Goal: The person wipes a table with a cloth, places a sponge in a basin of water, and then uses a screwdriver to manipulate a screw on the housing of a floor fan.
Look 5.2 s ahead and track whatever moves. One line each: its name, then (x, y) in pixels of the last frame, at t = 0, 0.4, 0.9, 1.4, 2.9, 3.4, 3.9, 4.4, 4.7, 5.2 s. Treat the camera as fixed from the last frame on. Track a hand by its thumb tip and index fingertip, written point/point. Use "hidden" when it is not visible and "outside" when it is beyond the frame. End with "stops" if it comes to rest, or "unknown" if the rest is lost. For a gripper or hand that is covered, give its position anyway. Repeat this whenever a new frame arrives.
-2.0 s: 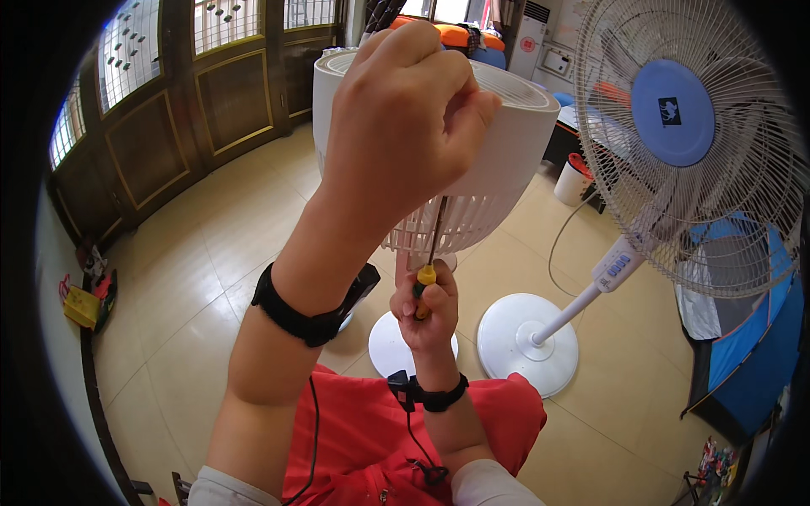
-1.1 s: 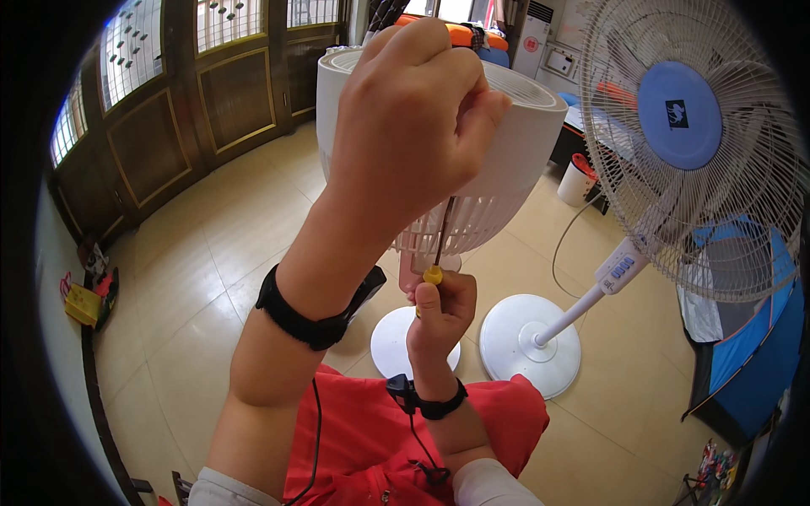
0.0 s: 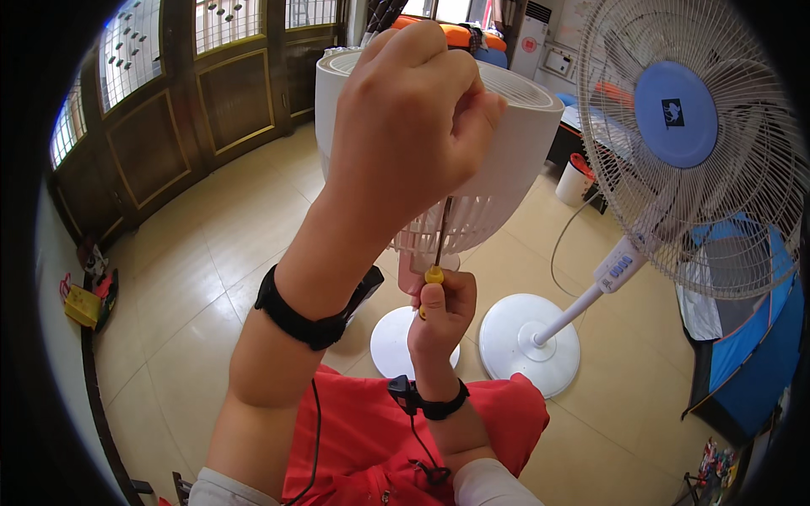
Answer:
left hand: (482, 95)/(466, 99) (479, 96)/(464, 100) (482, 96)/(465, 100) (495, 100)/(478, 104) (494, 99)/(477, 100) (497, 99)/(475, 102) (484, 96)/(470, 101) (493, 100)/(476, 104) (487, 97)/(468, 100) (494, 99)/(482, 102)
right hand: (432, 287)/(434, 276) (447, 284)/(420, 274) (437, 283)/(425, 274) (422, 280)/(444, 275) (421, 283)/(433, 274) (439, 268)/(420, 288) (425, 286)/(433, 279) (449, 282)/(424, 278) (448, 274)/(421, 278) (420, 280)/(445, 277)

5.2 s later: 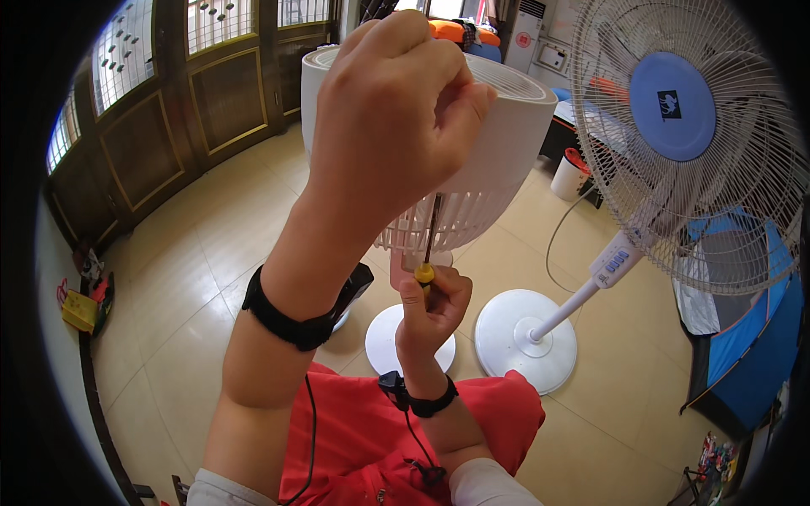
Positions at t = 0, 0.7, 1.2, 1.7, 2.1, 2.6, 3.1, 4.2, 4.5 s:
yellow and black screwdriver: (425, 268) (421, 263) (432, 264) (445, 271) (456, 284) (466, 321) (503, 307) (459, 288) (458, 282)
white circulator floor fan: (429, 161) (428, 157) (425, 155) (425, 155) (425, 155) (425, 155) (425, 155) (452, 160) (450, 160)
small metal screws: hidden hidden hidden (402, 277) (422, 267) (428, 270) hidden hidden hidden
left hand: (477, 88)/(464, 92) (465, 86)/(455, 87) (300, 227)/(317, 235) (365, 247)/(412, 245) (388, 236)/(432, 234) (396, 241)/(424, 231) (360, 246)/(362, 246) (409, 283)/(404, 240) (418, 284)/(402, 249)
right hand: (408, 278)/(434, 276) (431, 274)/(412, 271) (445, 274)/(422, 280) (466, 278)/(438, 287) (464, 297)/(457, 298) (471, 333)/(474, 330) (469, 303)/(474, 298) (441, 284)/(451, 267) (444, 277)/(444, 270)

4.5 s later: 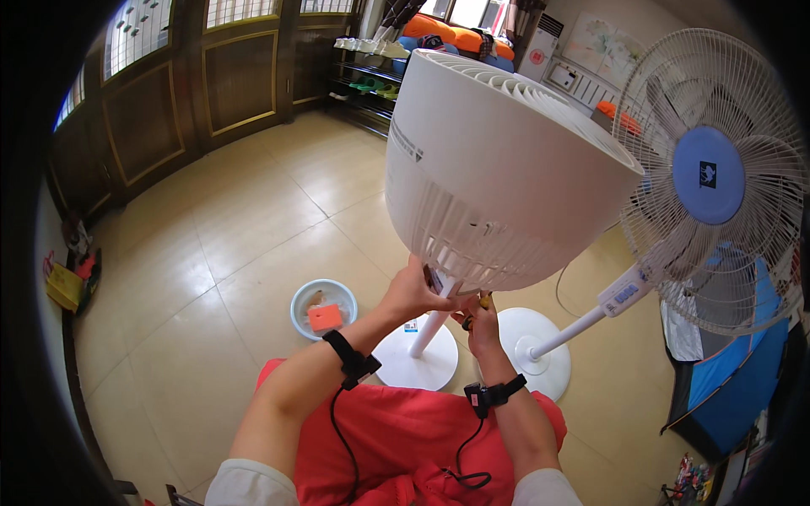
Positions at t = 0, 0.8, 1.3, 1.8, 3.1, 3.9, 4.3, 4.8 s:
yellow and black screwdriver: (483, 302) hidden hidden (547, 296) (529, 316) (521, 315) (518, 313) (526, 318)
white circulator floor fan: (496, 185) (514, 199) (501, 202) (491, 205) (533, 211) stops
left hand: (453, 305)/(435, 266) (460, 300)/(439, 293) (440, 292)/(438, 291) (459, 332)/(440, 324) (657, 209)/(663, 207) (659, 209)/(663, 200) (659, 211)/(660, 206) (655, 208)/(656, 202)
right hand: (471, 297)/(470, 289) (483, 279)/(473, 270) (476, 282)/(464, 276) (533, 287)/(530, 293) (539, 323)/(518, 321) (527, 323)/(511, 318) (523, 328)/(506, 324) (532, 324)/(518, 346)

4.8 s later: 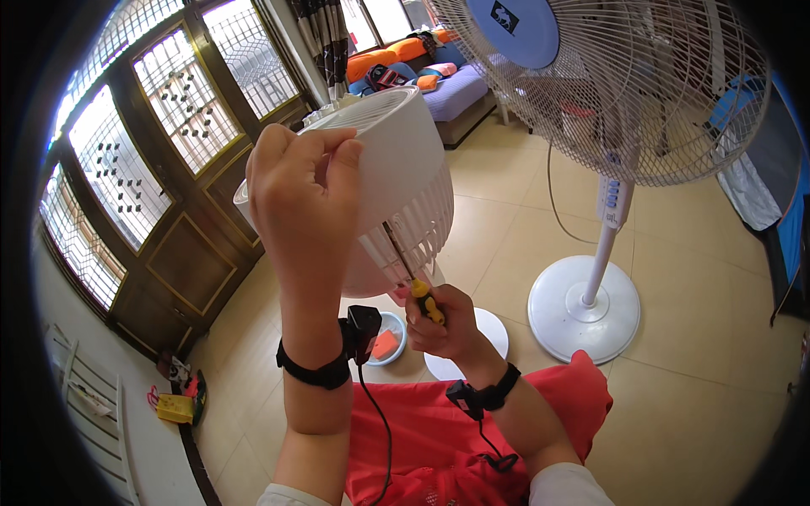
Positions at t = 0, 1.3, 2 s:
right hand: (434, 287)/(413, 312) (428, 284)/(407, 291) (424, 303)/(426, 291)

